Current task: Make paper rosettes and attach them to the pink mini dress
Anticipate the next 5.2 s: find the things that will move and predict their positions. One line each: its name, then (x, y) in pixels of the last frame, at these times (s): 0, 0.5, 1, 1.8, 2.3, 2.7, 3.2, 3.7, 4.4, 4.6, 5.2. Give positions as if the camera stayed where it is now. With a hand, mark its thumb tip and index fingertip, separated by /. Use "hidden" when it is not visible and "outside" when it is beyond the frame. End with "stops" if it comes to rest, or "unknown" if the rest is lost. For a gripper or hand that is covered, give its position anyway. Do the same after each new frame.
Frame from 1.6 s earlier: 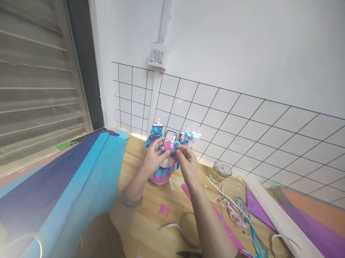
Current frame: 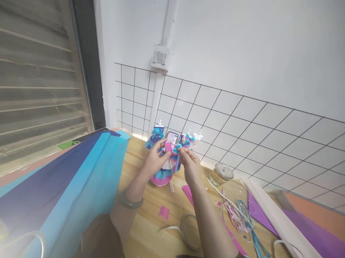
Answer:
left hand: (171, 152)/(169, 140) (175, 152)/(172, 142) (175, 152)/(172, 143) (176, 153)/(173, 143) (176, 153)/(172, 144) (175, 151)/(172, 144) (175, 152)/(173, 144) (174, 152)/(173, 142) (166, 143)/(165, 137) (160, 144)/(157, 136) (171, 208)/(168, 211)
right hand: (184, 150)/(179, 151) (184, 150)/(180, 151) (187, 148)/(185, 149) (180, 149)/(178, 146) (180, 150)/(179, 146) (182, 149)/(179, 147) (181, 151)/(180, 147) (181, 151)/(179, 146) (191, 153)/(187, 150) (199, 161)/(198, 156) (219, 229)/(212, 224)

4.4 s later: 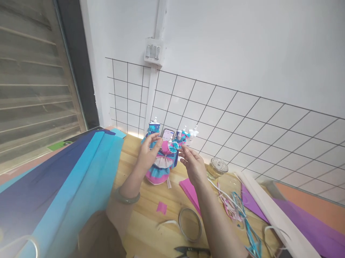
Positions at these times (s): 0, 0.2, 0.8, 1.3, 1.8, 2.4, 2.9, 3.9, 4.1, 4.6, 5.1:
thin tape roll: (190, 224) (190, 224) (190, 224) (190, 224) (191, 224) (211, 196) (199, 182) (202, 185) stops
pale paper strip with blue edge: hidden hidden outside outside outside outside outside outside outside (190, 240) (180, 236)
left hand: (161, 140)/(161, 134) (155, 141)/(152, 133) (168, 204)/(165, 206) (164, 206)/(161, 205) (164, 208)/(164, 206) (164, 207)/(166, 203) (164, 207)/(163, 208) (160, 200)/(163, 196) (162, 201)/(164, 202) (164, 197)/(165, 195) (176, 216)/(174, 216)
right hand: (187, 149)/(183, 146) (195, 157)/(193, 152) (214, 221)/(207, 217) outside/(198, 252) (188, 235)/(190, 244) (209, 208)/(207, 209) (202, 189)/(198, 190) outside outside (196, 250)/(200, 256) (184, 245)/(185, 241)

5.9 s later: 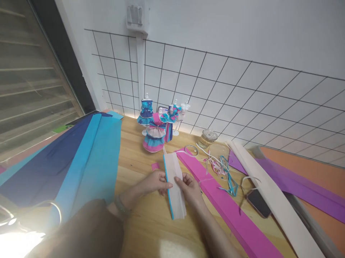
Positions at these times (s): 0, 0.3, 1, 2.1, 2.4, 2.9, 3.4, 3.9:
pale paper strip with blue edge: (175, 185) (176, 185) (176, 183) (171, 164) (174, 164) (178, 162) (181, 167) (167, 193)
left hand: (173, 185)/(173, 185) (172, 181)/(172, 183) (171, 177)/(171, 181) (166, 167)/(166, 162) (166, 168)/(165, 163) (168, 170)/(169, 164) (165, 166)/(171, 165) (172, 182)/(176, 178)
right hand: (177, 178)/(177, 179) (180, 176)/(179, 178) (181, 175)/(181, 174) (188, 178)/(189, 167) (195, 173)/(199, 161) (199, 169)/(199, 163) (196, 171)/(196, 163) (178, 179)/(174, 172)

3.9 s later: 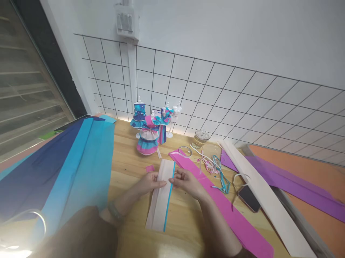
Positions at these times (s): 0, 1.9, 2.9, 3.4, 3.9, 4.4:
pale paper strip with blue edge: (161, 195) (160, 184) stops
left hand: (166, 183)/(169, 180) (163, 176)/(161, 171) stops

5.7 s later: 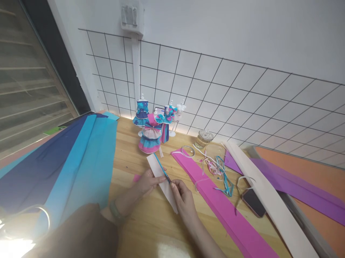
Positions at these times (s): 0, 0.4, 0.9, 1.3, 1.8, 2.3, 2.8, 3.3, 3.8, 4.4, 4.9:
yellow and black thread snips: (170, 181) (169, 180) (169, 180) (169, 179) (169, 179) (169, 178) (169, 179) (177, 176) (171, 181) (173, 185) (173, 185)
pale paper strip with blue edge: (163, 183) (163, 183) (164, 182) (164, 182) (165, 183) (165, 184) (165, 184) (167, 187) (165, 192) (164, 201) (161, 208)
left hand: (166, 177)/(165, 170) (166, 178)/(165, 171) (166, 176)/(166, 172) (166, 174)/(168, 170) (168, 177)/(170, 173) (168, 178)/(170, 174) (168, 177)/(170, 174) (167, 176)/(168, 175) (167, 179)/(168, 177) (170, 185)/(172, 185) (171, 196)/(171, 194)
right hand: (172, 183)/(170, 187) (173, 184)/(170, 186) (173, 183)/(171, 186) (172, 184)/(170, 186) (173, 184)/(170, 185) (173, 184)/(171, 184) (173, 183)/(170, 184) (180, 178)/(177, 181) (177, 182)/(174, 180) (176, 182)/(176, 185) (175, 182)/(173, 177)

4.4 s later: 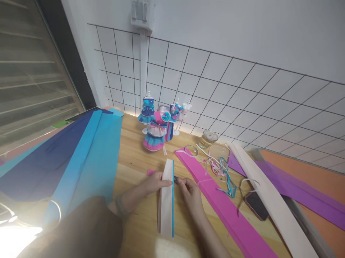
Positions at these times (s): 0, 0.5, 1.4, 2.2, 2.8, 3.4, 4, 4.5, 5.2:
small pink paper square: (150, 173) (150, 173) (150, 173) (150, 173) (150, 173) (150, 173) (150, 173) (154, 171) (172, 184)
pale paper strip with blue edge: (167, 198) (164, 205) (179, 183) (176, 174) (169, 193) (170, 219) (169, 216) stops
left hand: (174, 183)/(176, 183) (175, 193)/(175, 191) (167, 186)/(168, 178) (158, 159)/(159, 160) (159, 170)/(160, 172) (165, 187)/(164, 183) (157, 163)/(154, 168) (156, 169)/(154, 171) (170, 182)/(171, 177)
right hand: (180, 180)/(180, 183) (179, 181)/(177, 175) (202, 175)/(207, 168) (203, 175)/(209, 169) (204, 176)/(206, 174) (190, 179)/(190, 175) (181, 186)/(179, 180) (181, 184)/(176, 180) (177, 185)/(175, 177)

